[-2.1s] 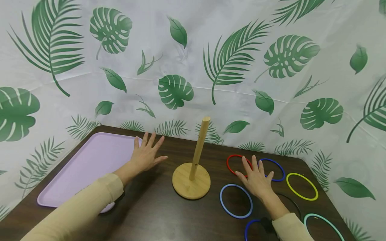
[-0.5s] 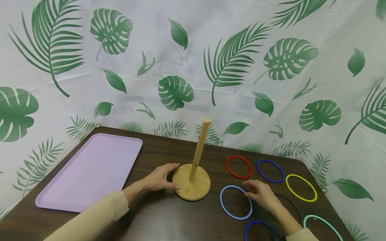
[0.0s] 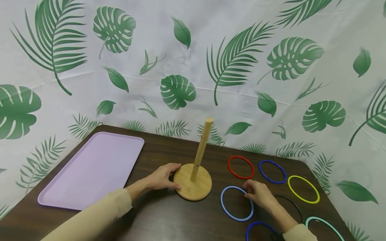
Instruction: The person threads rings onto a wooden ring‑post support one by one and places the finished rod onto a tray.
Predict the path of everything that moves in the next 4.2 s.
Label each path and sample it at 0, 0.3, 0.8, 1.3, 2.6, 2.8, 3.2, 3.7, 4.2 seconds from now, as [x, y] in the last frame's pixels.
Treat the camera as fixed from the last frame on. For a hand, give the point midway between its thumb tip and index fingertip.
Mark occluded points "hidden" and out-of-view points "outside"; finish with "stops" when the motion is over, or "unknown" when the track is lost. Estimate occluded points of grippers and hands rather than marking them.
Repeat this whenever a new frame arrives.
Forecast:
light blue ring: [237, 204] [237, 203] [238, 202] [242, 174] [206, 145] [202, 160] [196, 174] [195, 177] [194, 178]
right hand: [246, 193] [247, 193] [249, 192] [254, 170] [220, 140] [215, 155] [210, 167] [208, 169] [208, 170]

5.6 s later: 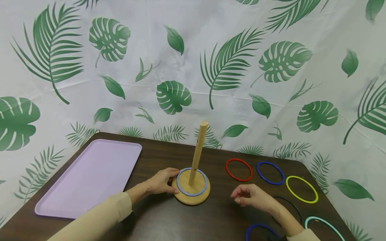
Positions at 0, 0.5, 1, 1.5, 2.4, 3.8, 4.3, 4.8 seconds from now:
dark blue ring: [264, 239] [264, 239] [258, 240] [251, 237] [232, 165] [196, 172] [192, 178] [192, 179]
right hand: [236, 199] [254, 224] [253, 225] [251, 220] [245, 157] [210, 167] [206, 172] [206, 172]

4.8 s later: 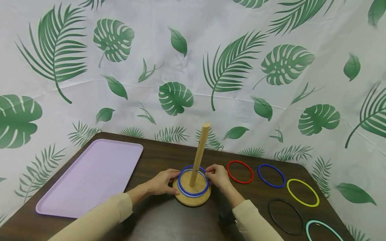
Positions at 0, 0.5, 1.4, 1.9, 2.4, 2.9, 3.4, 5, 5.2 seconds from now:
red ring: [240, 172] [240, 172] [240, 172] [240, 172] [240, 172] [240, 172] [240, 172] [241, 170] [240, 163]
right hand: [208, 174] [207, 176] [206, 176] [212, 171] [243, 165] [256, 170] [256, 173] [255, 171] [253, 165]

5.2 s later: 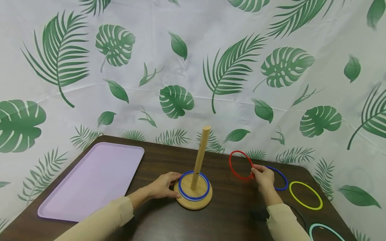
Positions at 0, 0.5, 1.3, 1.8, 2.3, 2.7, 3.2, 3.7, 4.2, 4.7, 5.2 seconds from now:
red ring: [241, 165] [235, 146] [215, 136] [207, 149] [201, 176] [197, 182] [195, 184] stops
right hand: [254, 167] [244, 148] [226, 134] [219, 146] [214, 170] [211, 175] [208, 176] [207, 177] [212, 175] [239, 174] [274, 186]

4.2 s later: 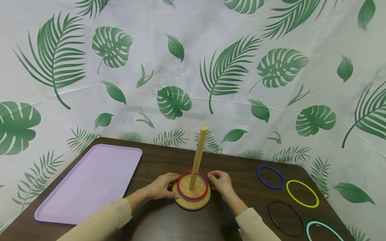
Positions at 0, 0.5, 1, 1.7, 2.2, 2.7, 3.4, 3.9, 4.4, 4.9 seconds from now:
black ring: [285, 219] [285, 219] [285, 219] [285, 219] [285, 217] [274, 211] [267, 202] [253, 163] [232, 145] [211, 140]
right hand: [210, 175] [237, 173] [271, 185] [285, 198] [285, 201] [283, 200] [281, 192] [264, 158] [243, 137] [223, 132]

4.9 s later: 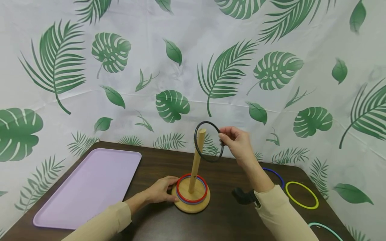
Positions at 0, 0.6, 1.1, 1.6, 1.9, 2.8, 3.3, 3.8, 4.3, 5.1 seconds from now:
black ring: [209, 141] [200, 163] [195, 184] [193, 186] stops
right hand: [221, 133] [212, 155] [208, 173] [205, 176] [204, 177] [206, 176] [230, 169] [265, 171] [283, 174] [285, 173]

